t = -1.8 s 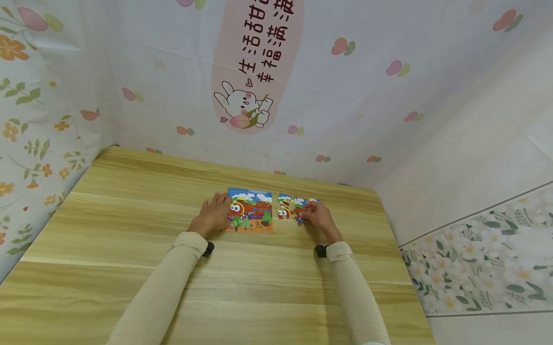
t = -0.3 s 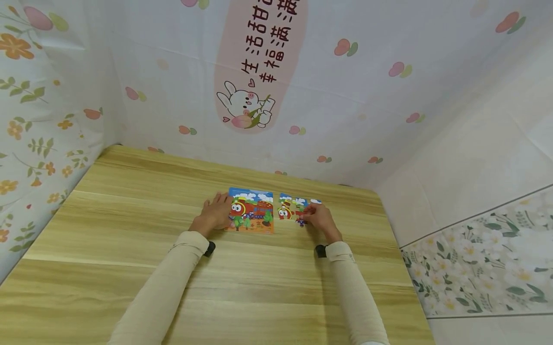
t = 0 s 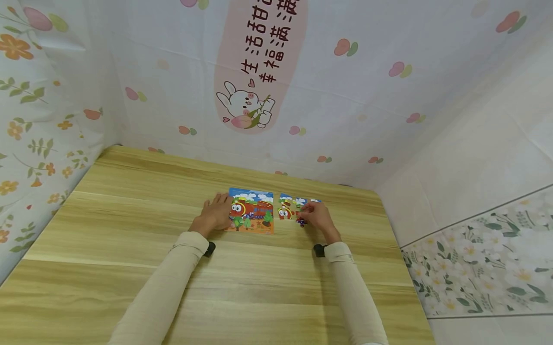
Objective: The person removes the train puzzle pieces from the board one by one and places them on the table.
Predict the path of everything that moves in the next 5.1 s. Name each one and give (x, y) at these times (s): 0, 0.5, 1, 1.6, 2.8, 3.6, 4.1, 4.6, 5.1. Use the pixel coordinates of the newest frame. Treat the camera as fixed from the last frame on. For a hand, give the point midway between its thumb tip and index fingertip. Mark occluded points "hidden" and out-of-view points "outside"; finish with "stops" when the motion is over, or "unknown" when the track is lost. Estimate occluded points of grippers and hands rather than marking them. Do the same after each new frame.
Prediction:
red and green train carriage puzzle piece: (266, 211) (266, 211) (265, 211) (266, 211) (269, 210) (305, 210) (316, 216) stops
right hand: (302, 213) (281, 210) (265, 214) (267, 212) (274, 207) (306, 207) (321, 212) (328, 214) (325, 214)

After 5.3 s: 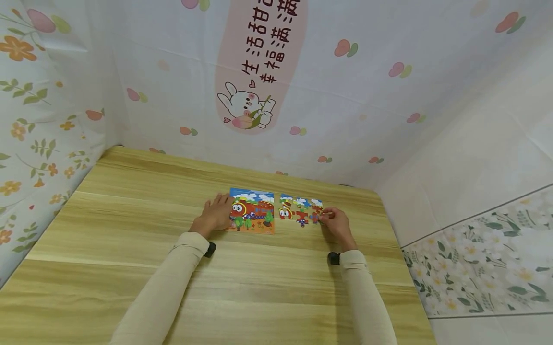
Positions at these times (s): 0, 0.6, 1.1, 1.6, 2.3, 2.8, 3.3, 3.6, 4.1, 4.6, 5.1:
corner puzzle piece with light green tree: (238, 223) (238, 223) (238, 223) (238, 223) (238, 223) (238, 223) (237, 223) (238, 223) (242, 221) (265, 221) (284, 225)
right hand: (325, 216) (324, 216) (324, 216) (323, 215) (288, 209) (251, 212) (243, 218) (244, 217) (248, 215) (273, 216) (292, 222)

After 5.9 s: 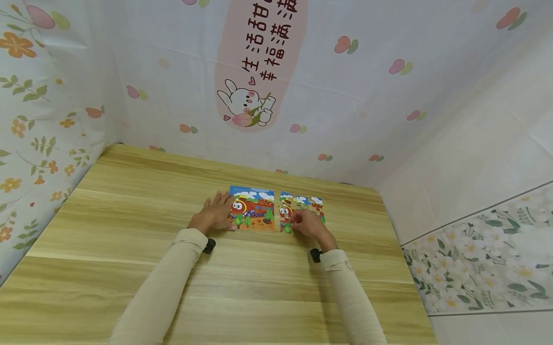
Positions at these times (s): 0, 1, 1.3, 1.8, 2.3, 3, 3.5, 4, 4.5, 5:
orange puzzle piece with cactus: (252, 222) (252, 222) (251, 222) (251, 222) (251, 221) (254, 220) (281, 219) (298, 222) (306, 226) (305, 228)
right hand: (295, 225) (268, 217) (255, 220) (255, 222) (256, 220) (263, 217) (287, 217) (305, 220) (313, 223) (312, 227)

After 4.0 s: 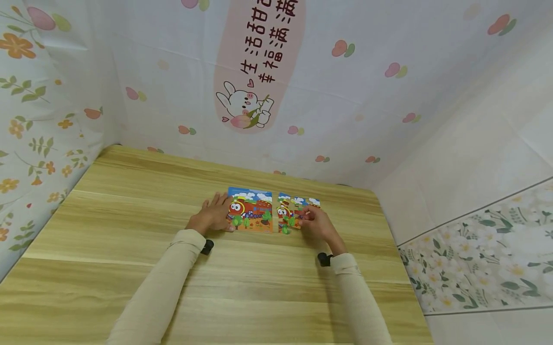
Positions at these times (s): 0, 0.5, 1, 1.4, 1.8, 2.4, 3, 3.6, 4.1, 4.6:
right hand: (303, 220) (311, 224) (310, 228) (309, 229) (309, 228) (307, 228) stops

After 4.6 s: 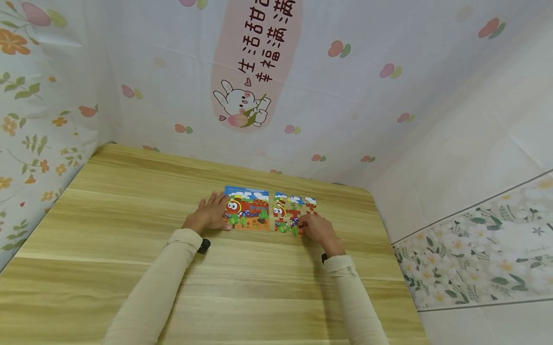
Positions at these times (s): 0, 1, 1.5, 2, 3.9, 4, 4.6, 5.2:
orange corner puzzle piece with dark bush: (262, 224) (262, 224) (262, 224) (262, 224) (314, 228) (314, 229) stops
right hand: (302, 230) (301, 226) (285, 218) (264, 219) (320, 222) (321, 224) (321, 229) (321, 229)

